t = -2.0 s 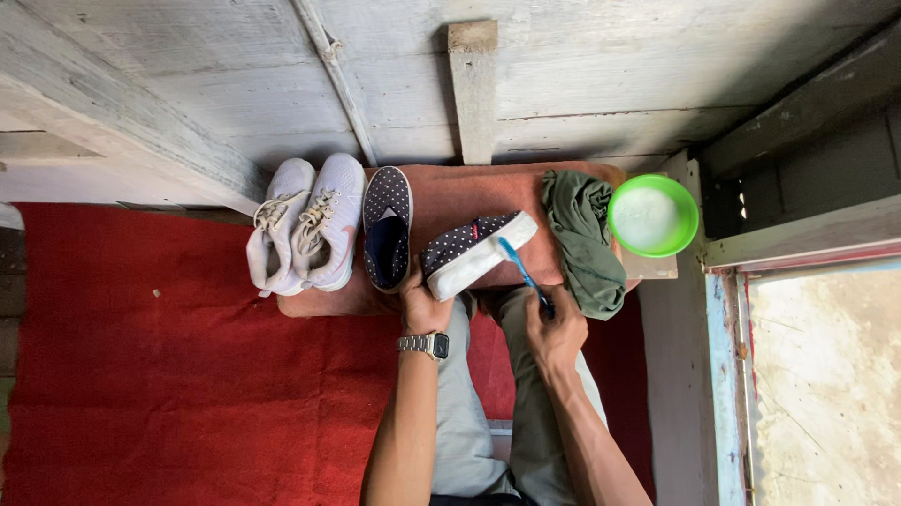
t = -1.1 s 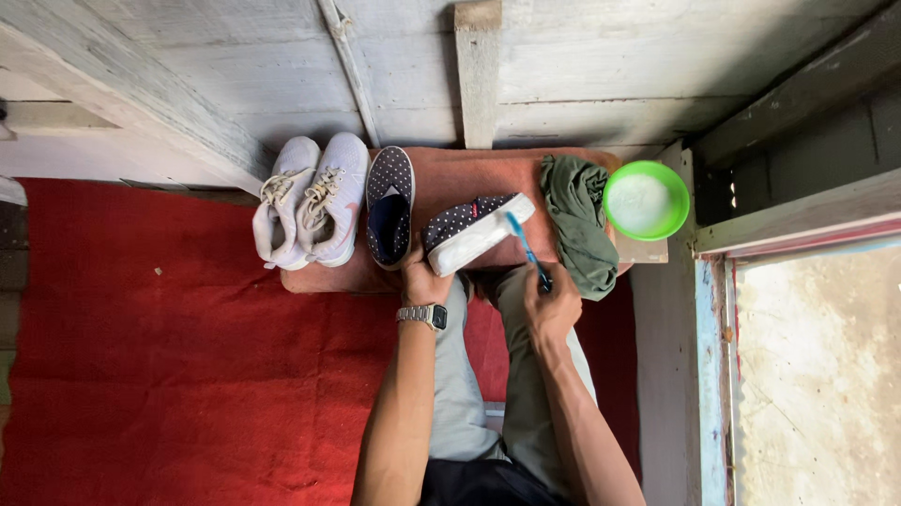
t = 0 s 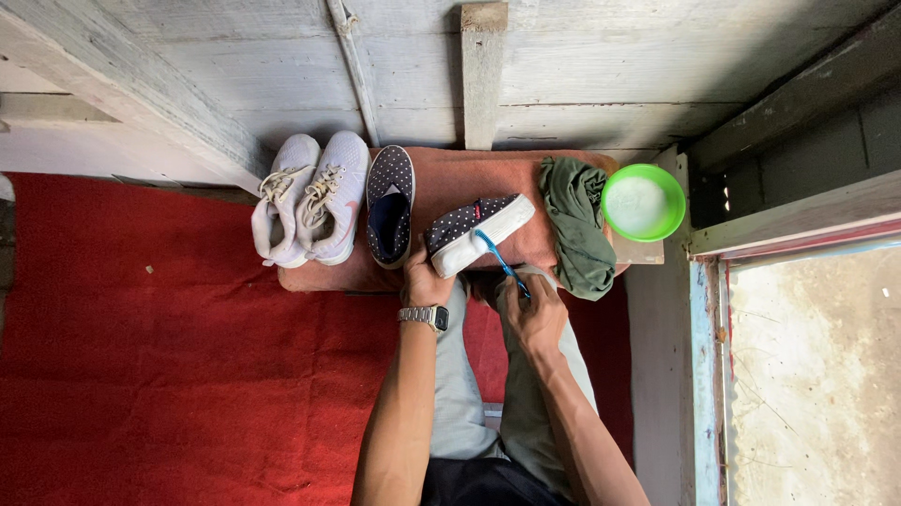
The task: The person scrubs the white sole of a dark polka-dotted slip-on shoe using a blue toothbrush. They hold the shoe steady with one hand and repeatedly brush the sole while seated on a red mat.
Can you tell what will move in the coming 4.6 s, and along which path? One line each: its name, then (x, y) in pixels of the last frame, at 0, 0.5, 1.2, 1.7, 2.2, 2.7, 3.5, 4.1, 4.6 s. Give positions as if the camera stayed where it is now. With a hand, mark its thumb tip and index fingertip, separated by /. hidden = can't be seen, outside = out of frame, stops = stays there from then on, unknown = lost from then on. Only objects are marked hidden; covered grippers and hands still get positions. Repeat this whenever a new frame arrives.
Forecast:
blue toothbrush: (501, 261) (535, 250) (505, 260) (508, 261) (509, 261) (518, 255) (519, 251) (483, 272) (503, 262)
right hand: (509, 278)/(514, 284) (538, 273)/(541, 273) (512, 278)/(516, 278) (514, 277)/(519, 278) (514, 277)/(518, 277) (526, 276)/(530, 276) (529, 271)/(533, 277) (493, 296)/(495, 294) (512, 286)/(518, 283)

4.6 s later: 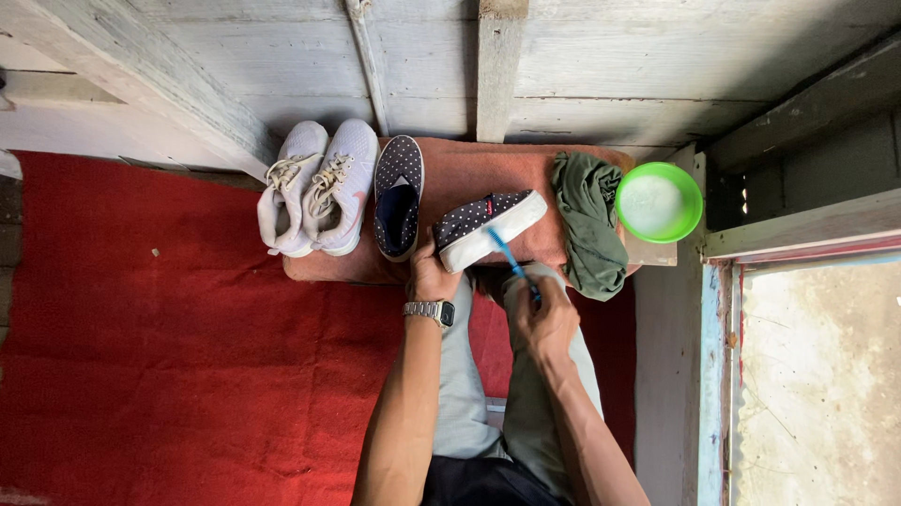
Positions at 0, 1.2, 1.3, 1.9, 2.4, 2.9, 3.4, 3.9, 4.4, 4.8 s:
blue toothbrush: (512, 261) (539, 246) (544, 242) (538, 245) (545, 241) (547, 243) (556, 246) (564, 240) (561, 239) (553, 238)
right hand: (521, 286)/(527, 283) (546, 264)/(548, 260) (552, 265)/(555, 261) (544, 261)/(546, 260) (550, 261)/(554, 260) (552, 260)/(555, 261) (559, 263)/(564, 262) (568, 257)/(566, 258) (565, 254)/(564, 254) (558, 253)/(559, 251)

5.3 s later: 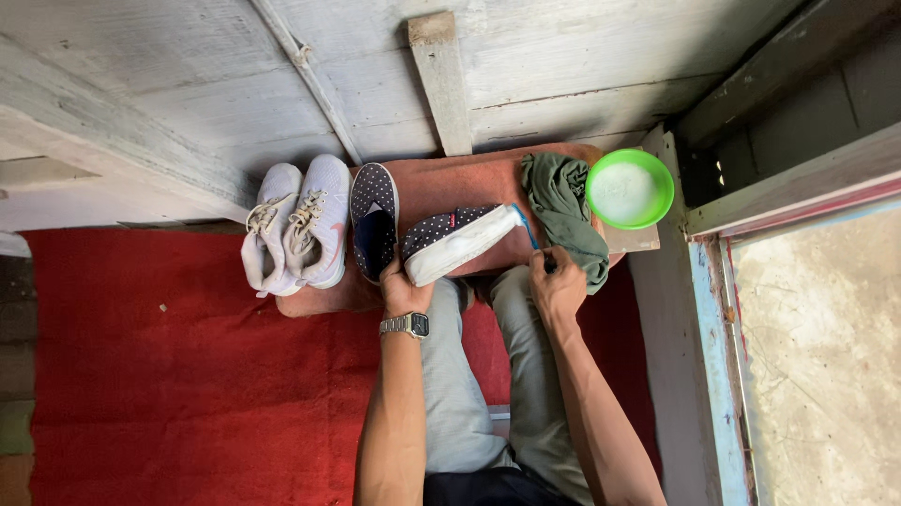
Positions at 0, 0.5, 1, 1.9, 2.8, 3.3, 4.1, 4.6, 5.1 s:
blue toothbrush: (532, 238) (534, 237) (526, 239) (523, 238) (519, 246) (515, 246) (521, 244) (512, 248) (512, 251)
right hand: (541, 254)/(539, 256) (539, 253)/(540, 257) (536, 256)/(537, 254) (533, 258)/(536, 257) (526, 261)/(531, 263) (524, 266)/(530, 270) (531, 264)/(536, 266) (521, 266)/(528, 267) (523, 269)/(528, 271)

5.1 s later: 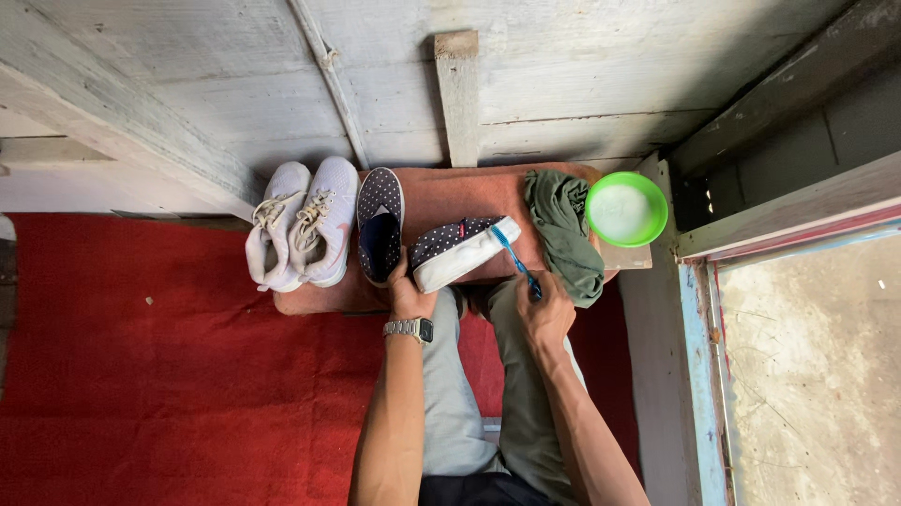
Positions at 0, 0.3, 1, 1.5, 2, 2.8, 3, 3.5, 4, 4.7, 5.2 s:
blue toothbrush: (515, 260) (516, 260) (519, 263) (519, 264) (505, 274) (509, 267) (523, 264) (506, 270) (518, 270) (503, 276) (515, 270)
right hand: (526, 278)/(530, 280) (526, 279)/(531, 282) (526, 281)/(531, 283) (527, 283)/(533, 287) (513, 291)/(517, 291) (519, 284)/(523, 287) (530, 285)/(534, 285) (518, 290)/(522, 291) (527, 289)/(531, 289) (514, 296)/(517, 296) (524, 291)/(528, 293)

